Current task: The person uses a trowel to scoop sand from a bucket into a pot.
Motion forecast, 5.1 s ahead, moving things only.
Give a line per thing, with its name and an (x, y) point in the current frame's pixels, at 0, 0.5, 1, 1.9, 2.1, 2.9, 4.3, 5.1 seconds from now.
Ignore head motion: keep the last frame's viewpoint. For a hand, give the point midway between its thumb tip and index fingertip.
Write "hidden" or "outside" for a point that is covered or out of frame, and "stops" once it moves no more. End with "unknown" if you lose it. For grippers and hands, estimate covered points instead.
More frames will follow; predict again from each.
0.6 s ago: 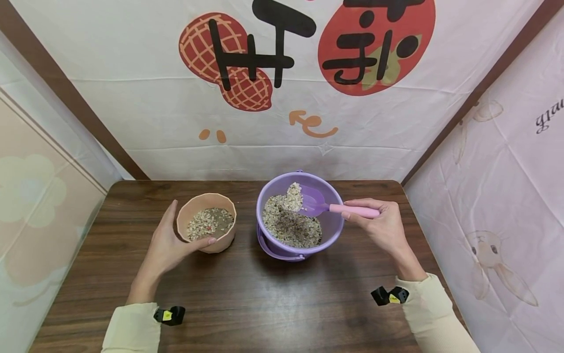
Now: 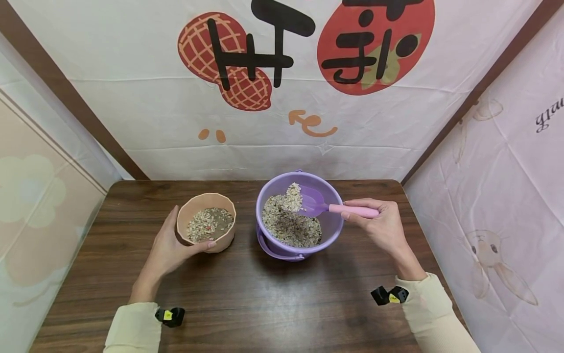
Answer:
purple trowel with pink handle: (327, 207) (325, 206) (310, 203) (275, 199) (269, 199) (253, 199) (238, 200) (239, 199)
right hand: (332, 209) (330, 207) (316, 204) (281, 200) (274, 199) (256, 198) (237, 197) (235, 196)

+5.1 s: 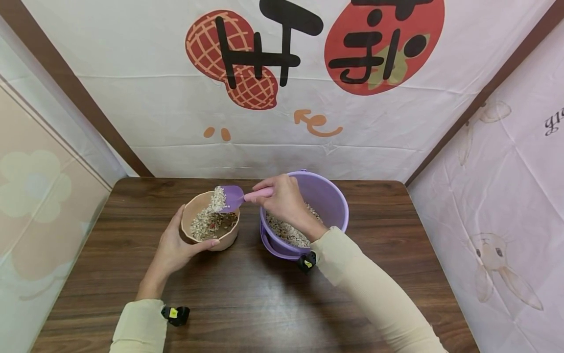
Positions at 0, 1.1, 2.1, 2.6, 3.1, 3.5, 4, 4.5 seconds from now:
purple trowel with pink handle: (244, 198) (246, 198) (249, 197) (250, 196) (256, 192) (265, 191) (278, 190) (293, 192)
right hand: (240, 194) (239, 195) (243, 194) (244, 195) (251, 192) (260, 191) (278, 191) (295, 194)

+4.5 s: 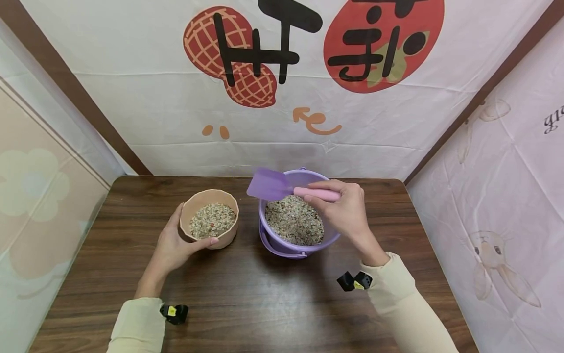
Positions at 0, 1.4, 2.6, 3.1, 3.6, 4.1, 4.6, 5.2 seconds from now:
purple trowel with pink handle: (292, 190) (323, 199) (325, 210) (325, 212) (327, 213) stops
left hand: (186, 219) (187, 219) (187, 218) (187, 218) (188, 215) (215, 209) (247, 212) (262, 212)
right hand: (294, 192) (327, 201) (328, 212) (328, 214) (329, 215) stops

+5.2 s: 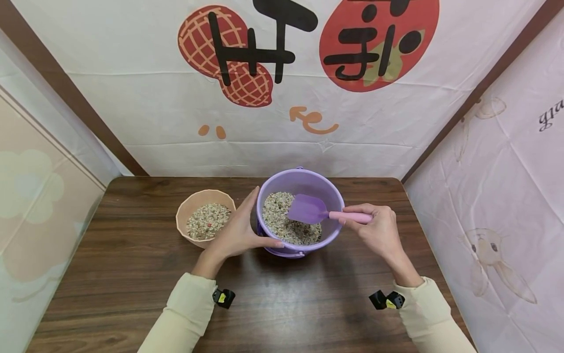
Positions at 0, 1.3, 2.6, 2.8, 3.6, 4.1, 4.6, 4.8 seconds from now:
purple trowel with pink handle: (327, 214) (321, 226) (315, 223) (314, 223) (305, 216) stops
right hand: (330, 215) (315, 224) (310, 221) (310, 220) (303, 215) stops

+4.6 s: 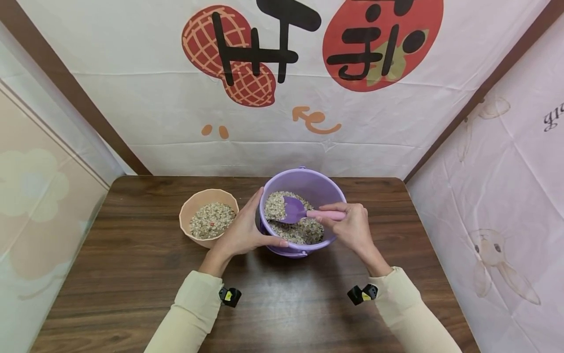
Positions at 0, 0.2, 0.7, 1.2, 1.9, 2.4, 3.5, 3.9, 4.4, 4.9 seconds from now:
purple trowel with pink handle: (306, 213) (306, 212) (309, 208) (315, 206) (329, 206) (333, 209) (331, 209) (325, 207) (288, 205) (251, 209)
right hand: (306, 213) (306, 213) (310, 210) (319, 210) (333, 211) (337, 213) (336, 213) (330, 212) (293, 208) (253, 208)

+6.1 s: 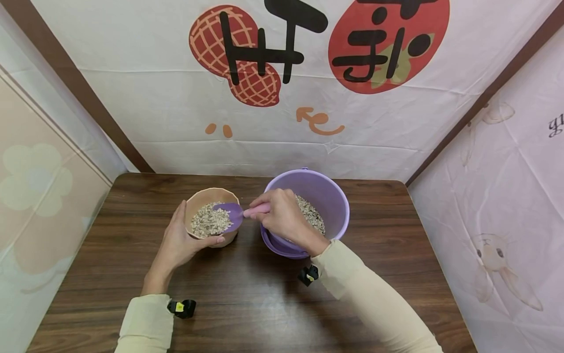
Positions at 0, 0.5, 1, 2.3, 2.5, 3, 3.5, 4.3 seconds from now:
purple trowel with pink handle: (242, 214) (246, 210) (246, 207) (322, 215) (321, 212) (321, 210) (322, 210) (314, 208)
right hand: (236, 210) (238, 207) (240, 206) (316, 212) (315, 210) (317, 209) (319, 209) (311, 207)

